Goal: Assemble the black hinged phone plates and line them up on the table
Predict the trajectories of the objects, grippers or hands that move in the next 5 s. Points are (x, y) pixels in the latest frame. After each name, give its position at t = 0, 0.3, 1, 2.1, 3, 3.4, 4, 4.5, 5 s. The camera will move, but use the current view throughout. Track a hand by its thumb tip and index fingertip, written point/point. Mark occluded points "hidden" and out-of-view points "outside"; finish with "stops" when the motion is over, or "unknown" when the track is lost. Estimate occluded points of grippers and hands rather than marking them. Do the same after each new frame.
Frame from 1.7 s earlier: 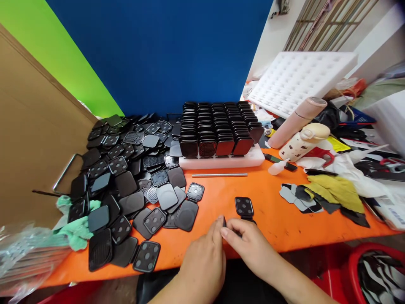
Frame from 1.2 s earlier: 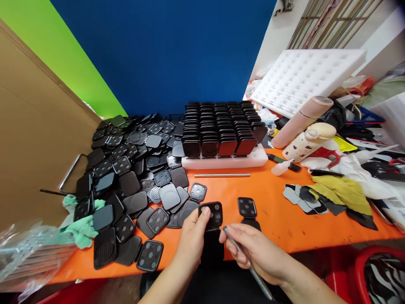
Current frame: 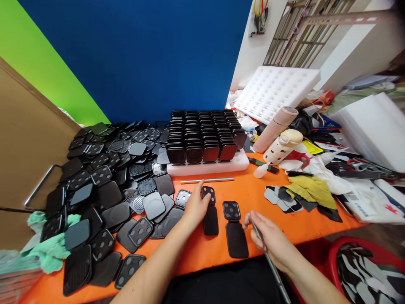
black hinged phone plate: (235, 229) (234, 226) (214, 233) (209, 229) (195, 247) (198, 242) (200, 237) (189, 245) (199, 229)
metal rod tool: (269, 259) (275, 270) (263, 227) (265, 251) (230, 212) (226, 230) (235, 235) (234, 229) (257, 248)
left hand: (208, 193)/(206, 181) (233, 240)/(229, 217) (220, 228)/(224, 223) (211, 247)/(211, 215) (203, 261)/(210, 236) (207, 259)/(210, 229) (209, 266)/(217, 233) (201, 257)/(207, 232) (204, 257)/(207, 214)
right hand: (251, 209)/(246, 223) (244, 225)/(243, 226) (265, 207)/(259, 209) (213, 236)/(216, 247) (229, 214)/(219, 213) (216, 231)/(212, 232) (226, 240)/(218, 243) (222, 227)/(227, 237) (210, 234)/(210, 241)

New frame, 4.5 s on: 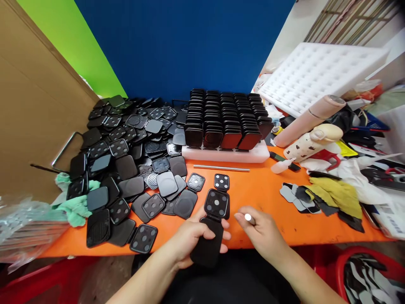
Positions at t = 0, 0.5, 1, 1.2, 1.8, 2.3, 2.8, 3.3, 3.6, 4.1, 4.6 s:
black hinged phone plate: (211, 226) (219, 213) (215, 229) (215, 231) (214, 226) (204, 217) (196, 235) (188, 221) (205, 219) (232, 216) (243, 218)
metal rod tool: (250, 219) (274, 241) (266, 245) (263, 246) (254, 249) (246, 252) (246, 256) (239, 255) (253, 256) (258, 267) (260, 264)
left hand: (214, 239)/(221, 216) (214, 238)/(221, 199) (218, 251)/(221, 207) (222, 262)/(221, 209) (223, 250)/(231, 218) (214, 224)/(225, 206) (208, 244)/(229, 215) (211, 206)/(216, 208) (216, 217)/(224, 206) (226, 221)/(245, 210) (237, 221)/(255, 211)
right hand: (238, 214)/(240, 224) (223, 219)/(222, 225) (218, 228)/(221, 238) (226, 216)/(224, 230) (227, 220)/(235, 235) (227, 210)/(225, 225) (226, 212)/(232, 227) (218, 211)/(216, 222) (222, 211)/(224, 220) (236, 200)/(238, 214) (245, 203)/(247, 216)

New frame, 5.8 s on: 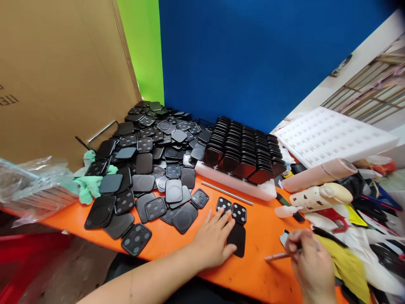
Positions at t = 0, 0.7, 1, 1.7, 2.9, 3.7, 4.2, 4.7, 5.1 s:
black hinged phone plate: (192, 209) (208, 209) (218, 221) (221, 233) (220, 231) (216, 228) (218, 224) (216, 230) (212, 236)
metal rod tool: (286, 254) (227, 221) hidden hidden hidden (270, 263) hidden hidden hidden
left hand: (236, 248)/(236, 220) (203, 221)/(212, 210) (200, 237)/(221, 211) (217, 252)/(227, 214) (213, 253)/(226, 217) (211, 243)/(217, 205) (210, 250)/(220, 212) (198, 264)/(221, 227) (215, 248)/(221, 235)
right hand: (298, 227)/(291, 239) (230, 224)/(225, 221) (222, 227)/(216, 223) (229, 234)/(225, 235) (227, 229)/(223, 241) (217, 221)/(215, 233) (215, 227)/(221, 243) (221, 230)/(224, 245) (220, 230)/(218, 245)

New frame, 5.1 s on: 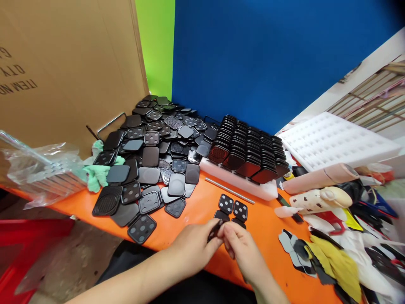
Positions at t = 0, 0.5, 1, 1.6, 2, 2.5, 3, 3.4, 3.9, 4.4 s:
black hinged phone plate: (215, 230) (218, 222) (217, 232) (211, 228) (227, 235) (244, 233) (261, 238) (262, 229) (269, 239) (255, 224)
metal rod tool: hidden (233, 253) (234, 263) (235, 268) (241, 280) (259, 276) (287, 249) (280, 264) (289, 258) (275, 255)
left hand: (220, 241)/(225, 229) (217, 228)/(229, 218) (201, 238)/(224, 224) (220, 219)/(224, 217) (222, 237)/(240, 234) (244, 237)/(253, 233) (263, 219)/(264, 222) (251, 246)/(251, 221) (249, 245)/(248, 219) (244, 243)/(244, 218)
right hand: (226, 223)/(222, 238) (228, 225)/(219, 233) (224, 226)/(215, 226) (235, 224)/(225, 232) (229, 231)/(227, 242) (258, 233)/(252, 242) (269, 234)/(271, 251) (266, 224)/(275, 240) (277, 233)/(284, 253) (263, 221)/(266, 235)

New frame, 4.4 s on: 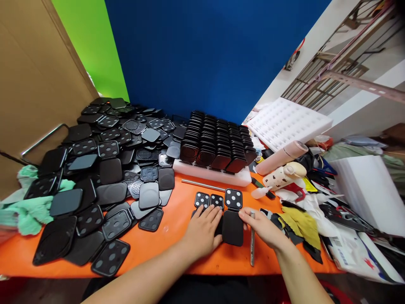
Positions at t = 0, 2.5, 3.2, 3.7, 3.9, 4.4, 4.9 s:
black hinged phone plate: (149, 187) (137, 191) (180, 227) (191, 240) (189, 248) (188, 244) (186, 246)
metal rod tool: (252, 241) hidden (204, 221) (230, 256) (226, 259) (247, 273) (238, 263)
left hand: (226, 236)/(224, 212) (142, 182)/(138, 170) (180, 246)/(192, 216) (171, 276)/(195, 230) (171, 284)/(193, 233) (173, 275)/(192, 228) (180, 270)/(193, 227)
right hand: (239, 211)/(243, 224) (259, 227)/(247, 225) (203, 223)/(194, 226) (197, 245)/(199, 253) (197, 242)/(197, 259) (200, 247)/(194, 251) (194, 243)/(195, 258)

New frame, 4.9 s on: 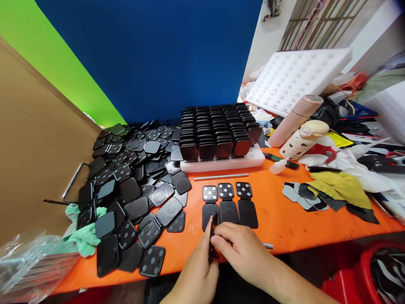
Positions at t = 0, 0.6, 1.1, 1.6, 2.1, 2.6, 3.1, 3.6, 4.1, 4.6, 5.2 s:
black hinged phone plate: (212, 238) (216, 234) (220, 240) (204, 241) (217, 253) (212, 233) (223, 236) (244, 233) (271, 210) (261, 205) (261, 205)
metal rod tool: (263, 246) (261, 245) (253, 255) (243, 267) (248, 277) (241, 267) (252, 270) (271, 277) (292, 214) (292, 205) (305, 216)
left hand: (212, 261)/(212, 220) (215, 261)/(215, 220) (208, 279)/(219, 233) (209, 238)/(215, 228) (210, 264)/(223, 241) (211, 241)/(220, 231) (218, 240)/(230, 229) (238, 241)/(257, 228) (261, 228)/(260, 201) (264, 232)/(256, 206) (167, 222)/(162, 207)
right hand: (215, 235)/(219, 249) (214, 242)/(223, 254) (221, 236)/(226, 252) (221, 220)/(216, 240) (222, 239)/(227, 259) (224, 223)/(222, 243) (224, 231)/(227, 241) (248, 215)/(251, 235) (275, 209)/(284, 222) (274, 198)/(286, 212) (295, 200)/(294, 211)

